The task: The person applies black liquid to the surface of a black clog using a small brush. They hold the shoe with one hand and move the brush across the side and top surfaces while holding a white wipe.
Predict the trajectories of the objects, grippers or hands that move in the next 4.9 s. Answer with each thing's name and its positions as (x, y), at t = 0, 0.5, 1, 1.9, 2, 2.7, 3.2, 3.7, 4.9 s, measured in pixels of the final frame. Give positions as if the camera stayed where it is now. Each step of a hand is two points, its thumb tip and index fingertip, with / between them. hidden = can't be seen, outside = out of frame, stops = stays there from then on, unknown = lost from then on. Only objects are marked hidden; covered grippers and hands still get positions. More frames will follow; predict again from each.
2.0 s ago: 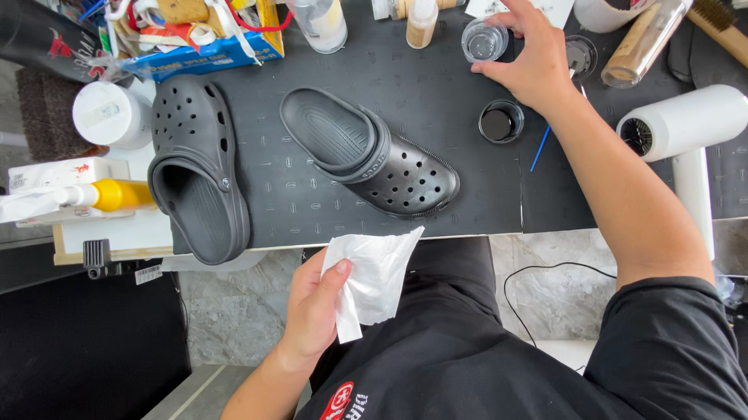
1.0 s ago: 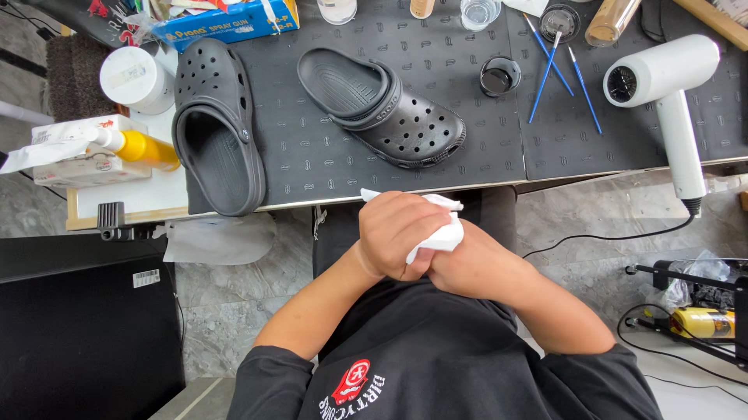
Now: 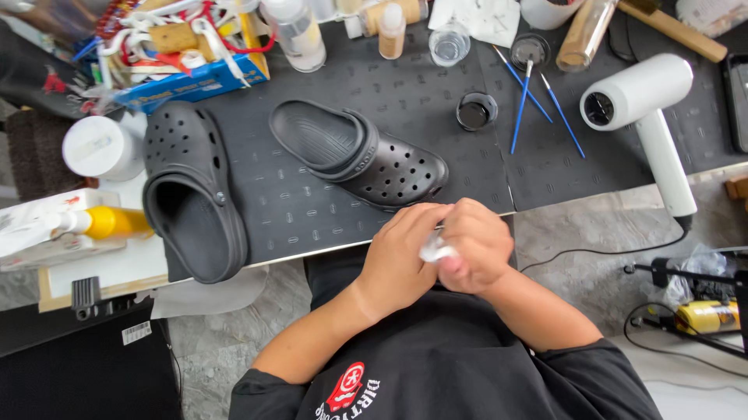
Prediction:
white paper tissue: (437, 249) (424, 220) (444, 256) (317, 142) (347, 91) (350, 71) (352, 72) (341, 75) (340, 75)
blue flat-tipped paintbrush: (521, 107) (521, 107) (521, 107) (585, 2) outside (462, 12) (461, 16) (463, 10) (479, 21)
left hand: (447, 246)/(448, 214) (415, 254)/(426, 233) (429, 265)/(427, 246) (316, 148)/(298, 145) (338, 101)/(323, 97) (348, 78)/(336, 67) (348, 80)/(336, 71) (340, 84)/(322, 76) (334, 81)/(317, 72)
right hand: (445, 257)/(442, 243) (421, 244)/(419, 235) (450, 275)/(440, 247) (571, 5)/(578, 7) outside (459, 12)/(460, 18) (459, 14)/(461, 24) (457, 12)/(457, 20) (497, 8)/(488, 24)

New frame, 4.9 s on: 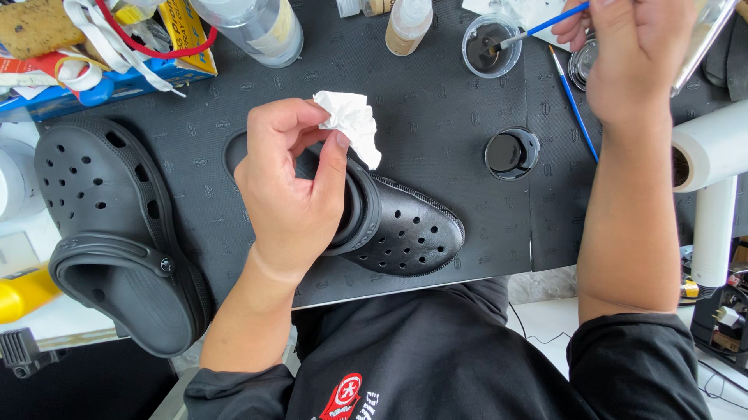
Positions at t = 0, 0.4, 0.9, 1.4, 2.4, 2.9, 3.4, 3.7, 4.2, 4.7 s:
white paper tissue: (351, 124) (352, 127) (358, 124) (363, 125) (361, 124) (354, 113) (357, 108) (369, 110) (380, 123) (380, 105)
blue flat-tipped paintbrush: (567, 14) (549, 18) (536, 23) (519, 30) (530, 20) (561, 11) (589, 1) (580, 2) (588, 3) (608, 3)
left hand: (340, 130)/(315, 121) (342, 131)/(318, 122) (347, 134)/(327, 118) (355, 133)/(330, 114) (354, 125)/(337, 130) (342, 142)/(348, 100) (348, 143)/(349, 90) (360, 150)/(358, 82) (364, 129)/(364, 113) (362, 111)/(367, 92)
right hand: (603, 1)/(578, 20) (564, 9)/(546, 24) (541, 20)/(529, 33) (535, 16)/(522, 32) (560, 6)/(537, 28) (596, 1)/(569, 18) (575, 1)/(563, 9) outside/(557, 10) (573, 2)/(560, 9) outside/(594, 14)

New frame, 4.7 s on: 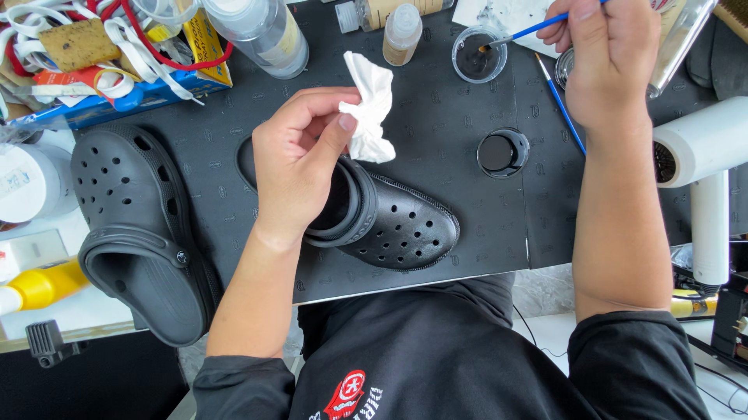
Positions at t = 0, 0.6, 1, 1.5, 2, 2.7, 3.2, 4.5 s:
white paper tissue: (368, 111) (460, 76) (505, 81) (486, 129) (476, 123) (493, 114) (476, 129) (373, 111)
blue flat-tipped paintbrush: (561, 18) (586, 5) (639, 29) (681, 78) (689, 69) (662, 78) (652, 108) (525, 17)
left hand: (352, 116)/(357, 100) (441, 70)/(448, 53) (462, 95)/(505, 56) (494, 111)/(479, 107) (465, 112)/(464, 96) (466, 149)/(474, 85) (468, 157)/(468, 110) (375, 126)/(371, 100)
right hand: (588, 9)/(558, 30) outside/(584, 9) (686, 15)/(634, 36) (685, 89)/(644, 80) (733, 57)/(676, 63) (701, 72)/(651, 78) (677, 111)/(633, 102) (516, 14)/(513, 29)

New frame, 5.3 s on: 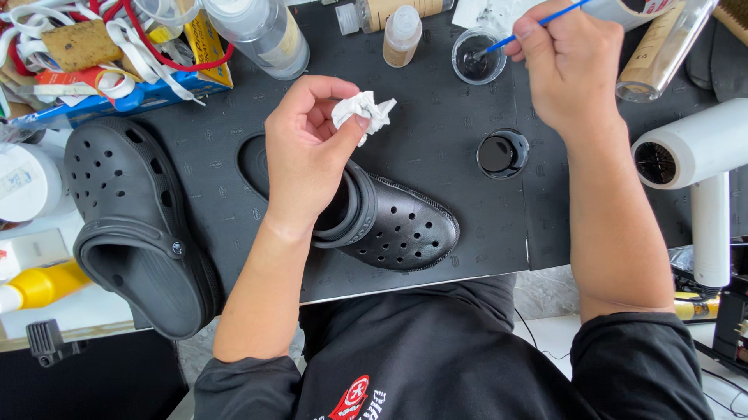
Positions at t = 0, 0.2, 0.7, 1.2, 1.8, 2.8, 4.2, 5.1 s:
white paper tissue: (363, 113) (360, 113) (362, 112) (365, 114) (362, 115) (372, 129) (366, 107) (366, 100)
blue flat-tipped paintbrush: (538, 24) (541, 22) (539, 23) (546, 16) (543, 18) (526, 31) (520, 37) (516, 33)
left hand: (366, 115)/(354, 94) (363, 113)/(354, 91) (365, 117)/(353, 92) (359, 106)/(356, 82) (363, 113)/(356, 84) (363, 115)/(364, 94) (348, 96)/(344, 87) (348, 100)/(334, 91)
right hand: (531, 22)/(524, 32) (537, 21)/(526, 32) (543, 21)/(530, 36) (552, 9)/(538, 27) (549, 14)/(532, 27) (524, 25)/(519, 37) (518, 31)/(515, 42) (516, 27)/(510, 43)

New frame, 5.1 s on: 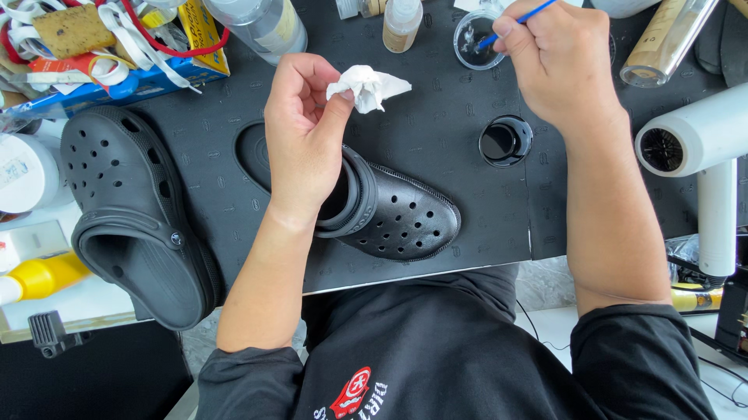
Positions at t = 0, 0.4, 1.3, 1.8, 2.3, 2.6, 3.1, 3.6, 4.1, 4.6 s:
white paper tissue: (367, 89) (369, 89) (378, 95) (378, 94) (382, 95) (380, 95) (383, 97) (381, 98) (393, 94) (421, 76)
blue flat-tipped paintbrush: (520, 20) (523, 15) (559, 13) (533, 8) (542, 6) (533, 10) (521, 7) (539, 3) (571, 13) (571, 9)
left hand: (349, 88)/(335, 79) (353, 85)/(340, 79) (357, 86)/(355, 74) (360, 86)/(360, 76) (358, 85)/(359, 76) (358, 84)/(359, 78) (361, 86)/(362, 79) (363, 89)/(361, 80) (380, 89)/(377, 74) (398, 67)/(410, 53)
right hand: (521, 14)/(514, 30) (522, 13)/(509, 26) (575, 1)/(558, 19) outside/(527, 16) (538, 5)/(524, 15) (528, 13)/(523, 23) outside/(518, 1) outside/(533, 4) outside/(559, 7) outside/(567, 13)

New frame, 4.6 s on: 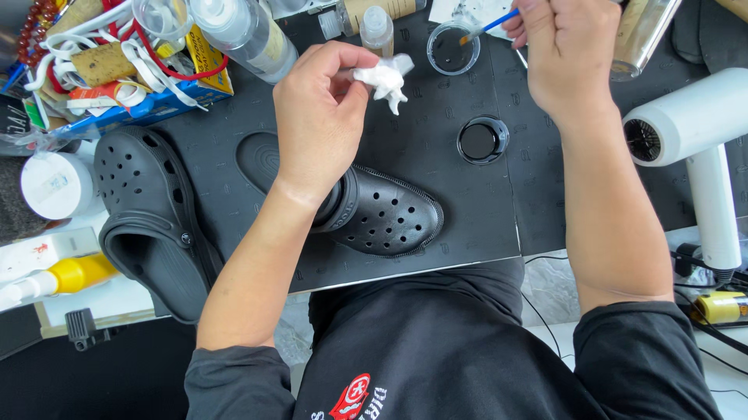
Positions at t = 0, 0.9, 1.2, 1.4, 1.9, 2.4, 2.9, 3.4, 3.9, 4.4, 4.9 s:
white paper tissue: (383, 81) (426, 109) (423, 128) (412, 141) (395, 157) (403, 154) (372, 141) (363, 129) (340, 117) (327, 118) (328, 118)
blue flat-tipped paintbrush: (520, 10) (571, 45) (570, 65) (558, 85) (567, 86) (545, 95) (548, 95) (567, 25) (475, 25) (522, 6) (530, 0)
left hand: (362, 74)/(371, 61) (398, 107)/(404, 58) (412, 122)/(415, 86) (406, 128)/(397, 96) (383, 150)/(376, 103) (394, 145)/(390, 123) (366, 139)/(358, 118) (360, 123)/(351, 110) (335, 109)/(327, 97) (322, 105)/(316, 97) (320, 107)/(315, 98)
right hand: outside/(518, 14) (580, 44)/(545, 54) (570, 71)/(535, 68) (555, 92)/(524, 87) (590, 84)/(547, 83) (558, 91)/(527, 88) (557, 94)/(529, 88) (555, 22)/(536, 39) (469, 24)/(471, 30) outside/(521, 9) outside/(540, 3)

